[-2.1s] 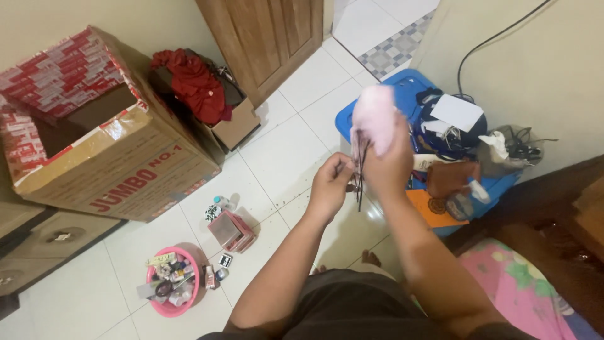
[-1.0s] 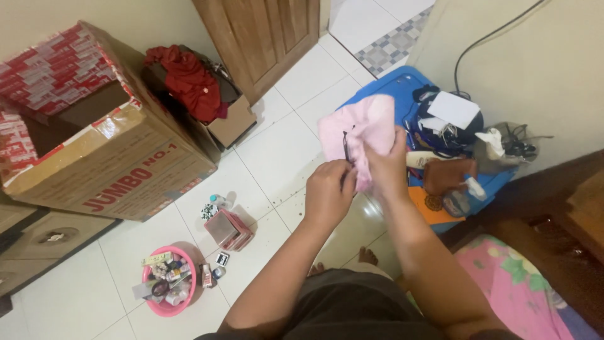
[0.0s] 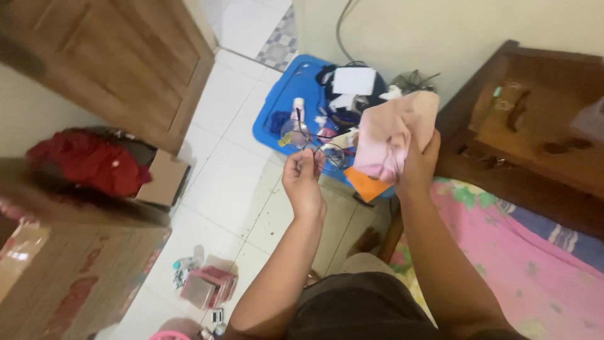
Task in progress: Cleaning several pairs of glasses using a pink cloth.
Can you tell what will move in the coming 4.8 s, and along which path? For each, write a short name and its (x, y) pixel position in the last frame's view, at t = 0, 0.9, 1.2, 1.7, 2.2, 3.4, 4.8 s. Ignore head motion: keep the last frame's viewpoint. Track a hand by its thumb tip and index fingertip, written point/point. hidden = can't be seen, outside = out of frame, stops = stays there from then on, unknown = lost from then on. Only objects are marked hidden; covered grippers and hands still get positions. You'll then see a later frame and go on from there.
pink cloth: (394, 132) outside outside outside outside (239, 140) (286, 106)
thin wire-framed round glasses: (314, 146) (515, 142) (540, 144) (544, 132) (544, 132) hidden hidden
black-framed glasses: (517, 110) (517, 110) (517, 110) (529, 107) (534, 108) (262, 193) (229, 135)
left hand: (306, 152)/(311, 155) (524, 133)/(522, 139) (548, 142)/(541, 145) (543, 116)/(526, 108) (537, 106)/(530, 109) (253, 189)/(251, 188) (225, 143)/(228, 143)
right hand: (410, 130)/(420, 122) outside outside outside outside (236, 165)/(245, 125) (297, 112)/(295, 79)

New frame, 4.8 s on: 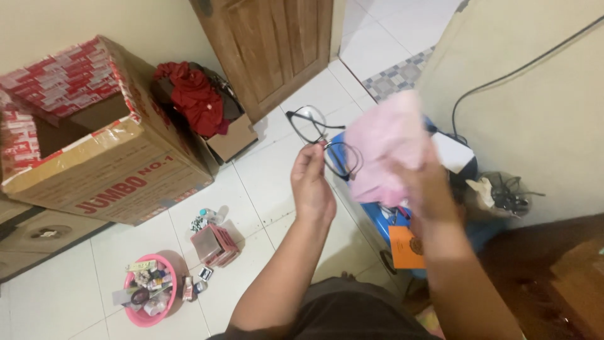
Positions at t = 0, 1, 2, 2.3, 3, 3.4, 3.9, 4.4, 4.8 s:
pink cloth: (385, 146) (377, 146) (365, 153) (394, 142) (364, 157) (365, 164) (399, 154) (439, 153) (422, 177)
black-framed glasses: (323, 142) (346, 153) (354, 178) (348, 172) (346, 161) (339, 159) (330, 158) (372, 175) (392, 177)
left hand: (318, 148)/(320, 149) (346, 162)/(352, 152) (354, 176)/(357, 170) (344, 174)/(345, 169) (336, 171)/(344, 160) (339, 169)/(338, 162) (330, 167)/(330, 163) (369, 174)/(366, 176) (391, 182)/(388, 177)
right hand: (392, 157)/(405, 129) (367, 161)/(392, 135) (368, 165)/(374, 143) (400, 144)/(412, 123) (358, 175)/(375, 140) (351, 183)/(370, 146) (400, 160)/(416, 144) (423, 162)/(470, 149) (407, 193)/(444, 167)

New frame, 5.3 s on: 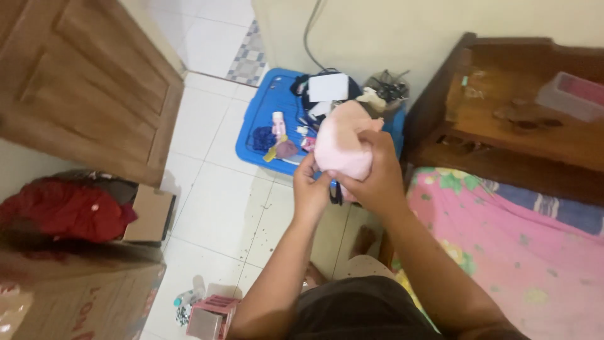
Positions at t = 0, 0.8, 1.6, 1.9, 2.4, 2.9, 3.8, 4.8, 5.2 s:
pink cloth: (344, 142) (571, 126) (548, 122) (513, 83) (445, 95) (445, 95) (357, 140) (269, 262) (252, 248)
black-framed glasses: (335, 191) (442, 138) (491, 115) (505, 125) (505, 125) (505, 125) (505, 125) hidden hidden
black-framed glasses: hidden hidden hidden hidden hidden (404, 63) (349, 122) (238, 252) (240, 249)
left hand: (334, 168)/(331, 151) (478, 119)/(471, 120) (516, 93)/(515, 84) (459, 72)/(456, 72) (394, 102)/(387, 89) (402, 71)/(404, 62) (358, 153)/(366, 143) (230, 259)/(236, 255) (293, 273)/(295, 266)
right hand: (333, 174)/(361, 137) (586, 117)/(592, 124) (553, 122)/(557, 126) (521, 86)/(533, 84) (447, 95)/(456, 94) (450, 94)/(461, 95) (363, 142)/(356, 132) (279, 244)/(262, 249) (284, 232)/(266, 230)

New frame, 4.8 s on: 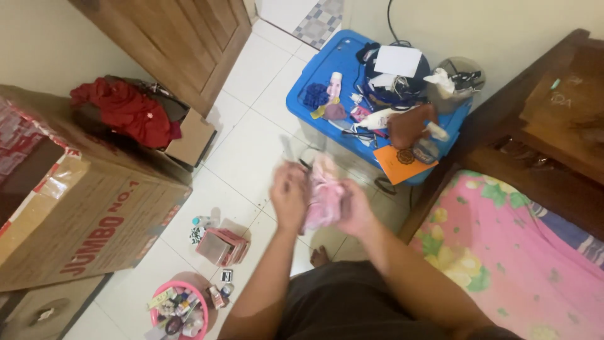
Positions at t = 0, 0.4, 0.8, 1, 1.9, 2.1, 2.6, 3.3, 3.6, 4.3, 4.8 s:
pink cloth: (324, 194) (313, 174) (337, 165) (343, 170) (345, 157) (350, 136) (363, 128) (364, 144) (349, 154) (360, 147) (363, 133)
black-framed glasses: (304, 168) (314, 160) (323, 148) (323, 151) (306, 146) (336, 152) (335, 161) (332, 162) (329, 161) (343, 167) (358, 164)
left hand: (296, 172)/(301, 170) (357, 199)/(361, 193) (311, 149)/(319, 145) (321, 155)/(324, 145) (304, 138)/(302, 131) (340, 146)/(335, 138) (327, 150)/(344, 149) (338, 157)/(337, 168) (352, 161)/(331, 171) (340, 162)/(346, 173) (355, 162)/(354, 173)
right hand: (338, 179)/(321, 179) (349, 168)/(331, 162) (350, 167)/(346, 138) (351, 169)/(345, 145) (354, 164)/(361, 137) (357, 147)/(367, 123) (367, 139)/(380, 118) (351, 160)/(387, 132) (341, 161)/(362, 134) (369, 146)/(365, 130) (377, 152)/(378, 126)

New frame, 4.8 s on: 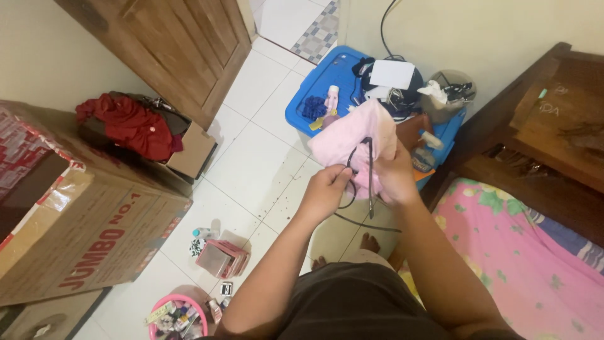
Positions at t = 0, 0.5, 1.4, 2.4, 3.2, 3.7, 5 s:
pink cloth: (357, 144) (360, 146) (344, 156) (366, 139) (358, 109) (425, 105) outside
black-framed glasses: (353, 173) (348, 176) (330, 161) (311, 146) (353, 154) (385, 175) (548, 168)
left hand: (350, 171)/(350, 181) (344, 173)/(349, 184) (327, 154)/(335, 145) (303, 150)/(313, 143) (348, 157)/(355, 159) (379, 175)/(380, 176) (565, 143)/(557, 151)
right hand: (371, 161)/(371, 137) (378, 155)/(383, 130) (334, 179)/(344, 141) (378, 146)/(374, 126) (365, 133)/(371, 102) (401, 123)/(437, 101) outside

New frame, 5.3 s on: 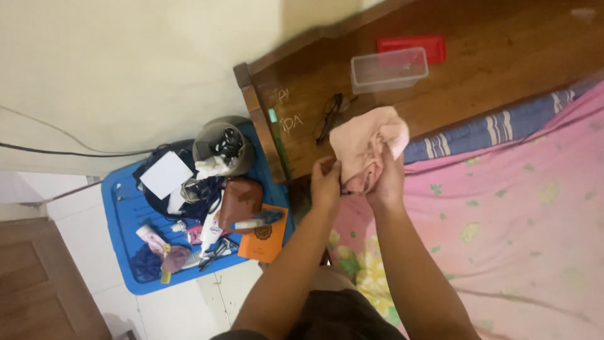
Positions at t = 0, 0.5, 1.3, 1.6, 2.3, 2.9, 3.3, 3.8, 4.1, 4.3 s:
pink cloth: (368, 146) (373, 131) (229, 161) (213, 175) (200, 178) (229, 186) (250, 157) (277, 146) (290, 130) (266, 192)
black-framed glasses: (342, 187) (309, 121) (284, 102) stops
dark thick-framed sunglasses: hidden hidden hidden hidden (185, 135) (146, 167) (245, 186) (250, 195) (218, 196) (204, 192)
left hand: (337, 161)/(336, 159) (313, 128)/(296, 116) (202, 162)/(194, 151) (204, 156)/(198, 135) (183, 137)/(182, 135) (138, 158)/(147, 155) (231, 186)/(241, 179) (221, 191)/(230, 180) (187, 210)/(187, 196) (193, 212)/(190, 204)
right hand: (384, 143)/(388, 129) (376, 133)/(393, 119) (226, 167)/(239, 152) (208, 179)/(223, 167) (194, 186)/(208, 171) (231, 189)/(245, 177) (243, 170)/(267, 152) (266, 157)/(302, 129) (299, 130)/(312, 119) (282, 189)/(283, 164)

